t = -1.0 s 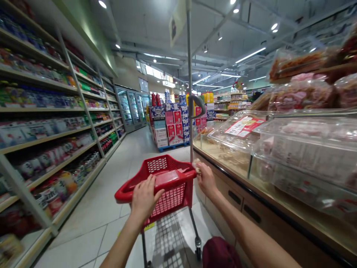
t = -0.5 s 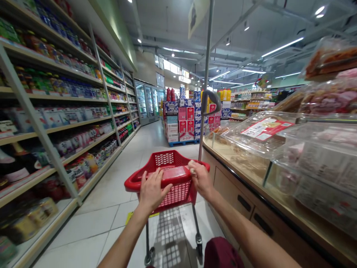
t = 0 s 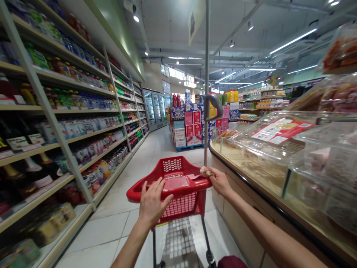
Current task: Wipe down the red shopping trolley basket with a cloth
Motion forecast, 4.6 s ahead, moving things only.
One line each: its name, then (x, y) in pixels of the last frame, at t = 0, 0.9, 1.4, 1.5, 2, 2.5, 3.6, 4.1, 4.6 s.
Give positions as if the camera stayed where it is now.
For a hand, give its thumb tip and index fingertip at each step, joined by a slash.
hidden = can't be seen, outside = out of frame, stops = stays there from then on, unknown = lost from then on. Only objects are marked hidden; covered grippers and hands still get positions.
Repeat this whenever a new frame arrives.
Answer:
small red shopping trolley: (176, 189) (179, 186) (182, 186) (180, 186) (181, 184) (181, 185) (182, 182) (178, 184) (172, 183)
crumpled off-white cloth: (205, 172) (195, 173) (177, 180) (192, 173) (208, 167) (182, 175) (184, 176) (165, 179) (175, 176)
left hand: (171, 194)/(166, 180) (179, 191)/(174, 179) (171, 194)/(170, 181) (170, 194)/(170, 181) (174, 192)/(173, 179) (168, 192)/(164, 182) (181, 185)/(179, 173) (167, 185)/(169, 174) (174, 182)/(177, 173)
right hand: (208, 174)/(201, 174) (196, 182)/(191, 174) (184, 192)/(176, 182) (194, 183)/(187, 173) (204, 176)/(198, 167) (188, 186)/(181, 176) (191, 186)/(184, 173) (196, 180)/(191, 170) (192, 181)/(190, 168)

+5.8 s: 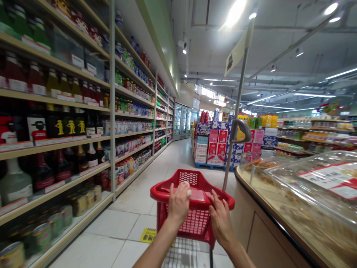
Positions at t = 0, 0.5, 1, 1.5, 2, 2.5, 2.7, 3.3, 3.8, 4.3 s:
small red shopping trolley: (189, 206) (186, 207) (189, 208) (195, 205) (187, 206) (182, 211) (184, 207) (187, 222) (191, 227) (194, 231)
crumpled off-white cloth: (188, 191) (203, 201) (192, 194) (190, 201) (195, 216) (218, 217) (190, 205) (205, 214) (175, 217) (141, 221)
left hand: (187, 194)/(192, 186) (197, 201)/(201, 192) (190, 198)/(195, 191) (190, 207)/(194, 201) (196, 221)/(199, 217) (214, 225)/(218, 219) (193, 213)/(197, 207) (195, 222)/(201, 213) (169, 225)/(176, 217) (144, 230)/(150, 218)
right hand: (211, 206)/(209, 193) (211, 207)/(207, 195) (212, 207)/(209, 194) (227, 202)/(223, 191) (225, 205)/(219, 198) (233, 212)/(223, 206) (231, 215)/(225, 206) (231, 220)/(228, 214) (244, 222)/(240, 217) (229, 229)/(226, 223)

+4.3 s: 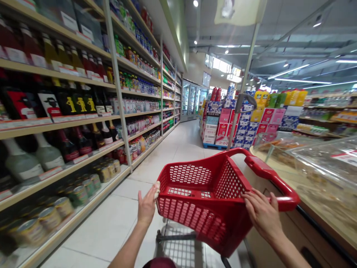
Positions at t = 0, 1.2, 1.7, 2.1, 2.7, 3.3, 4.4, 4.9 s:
small red shopping trolley: (208, 201) (211, 199) (208, 195) (208, 194) (210, 193) (209, 193) (206, 191) (206, 191)
crumpled off-white cloth: (157, 189) (229, 208) (228, 194) (252, 224) (258, 195) (208, 212) (210, 198) (224, 223)
left hand: (161, 197)/(166, 188) (212, 221)/(214, 196) (185, 208)/(189, 193) (186, 205)/(190, 191) (185, 205)/(191, 190) (171, 204)/(179, 190) (184, 208)/(193, 191) (185, 206)/(193, 191)
right hand: (244, 202)/(241, 197) (233, 206)/(231, 192) (239, 203)/(229, 195) (264, 235)/(253, 225) (260, 217)/(252, 205) (210, 213)/(202, 208) (214, 212)/(208, 204) (223, 215)/(218, 212)

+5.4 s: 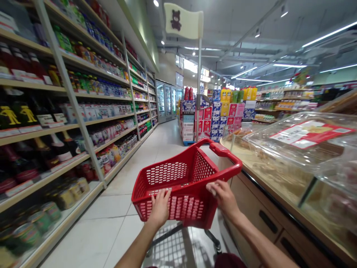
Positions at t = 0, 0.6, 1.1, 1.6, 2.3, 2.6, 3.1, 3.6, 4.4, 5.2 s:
small red shopping trolley: (181, 188) (179, 188) (180, 188) (182, 187) (184, 187) (185, 188) (185, 187) (185, 187) (185, 187) (187, 183)
crumpled off-white cloth: (211, 189) (204, 174) (227, 164) (229, 163) (219, 170) (203, 177) (216, 172) (222, 169) (210, 173) (194, 178)
left hand: (161, 209)/(169, 191) (158, 206)/(168, 190) (159, 205)/(168, 189) (163, 206)/(170, 190) (165, 208)/(174, 191) (168, 209)/(175, 191) (168, 209)/(176, 191) (167, 210)/(176, 191) (156, 214)/(162, 194) (149, 218)/(156, 198)
right hand: (215, 188)/(210, 185) (216, 179)/(208, 174) (226, 169)/(221, 164) (228, 170)/(223, 164) (224, 175)/(216, 170) (212, 181)/(204, 177) (222, 177)/(214, 172) (223, 177)/(215, 171) (210, 181)/(204, 175) (192, 185)/(187, 180)

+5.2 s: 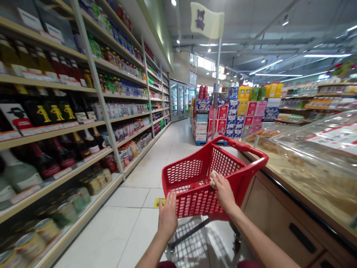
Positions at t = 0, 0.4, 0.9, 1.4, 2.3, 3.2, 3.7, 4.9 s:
small red shopping trolley: (206, 182) (208, 181) (209, 184) (212, 188) (218, 185) (210, 182) (209, 183) (207, 184)
crumpled off-white cloth: (214, 179) (209, 183) (207, 192) (222, 200) (227, 205) (208, 210) (218, 235) (227, 231)
left hand: (169, 213)/(175, 194) (171, 219)/(177, 198) (179, 209)/(185, 198) (194, 214)/(190, 199) (198, 222)/(205, 203) (193, 221)/(201, 205) (199, 220)/(204, 202) (228, 242)/(232, 236)
right hand: (212, 186)/(205, 179) (208, 190)/(202, 182) (212, 200)/(204, 191) (226, 210)/(218, 200) (233, 218)/(226, 204) (215, 230)/(208, 221) (225, 237)/(215, 227) (229, 245)/(229, 224)

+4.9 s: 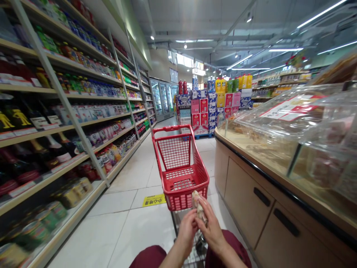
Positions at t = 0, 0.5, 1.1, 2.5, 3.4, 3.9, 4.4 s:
crumpled off-white cloth: (198, 206) (201, 205) (190, 185) (199, 198) (202, 180) (204, 179) (187, 188)
left hand: (198, 214)/(203, 210) (174, 207)/(178, 189) (163, 216)/(168, 195) (172, 217)/(179, 195) (167, 215)/(174, 193) stops
right hand: (200, 217)/(199, 200) (209, 212)/(198, 200) (197, 205)/(189, 196) (207, 209)/(195, 201) (204, 192)/(195, 184) (205, 192)/(196, 183) (195, 200)/(185, 192)

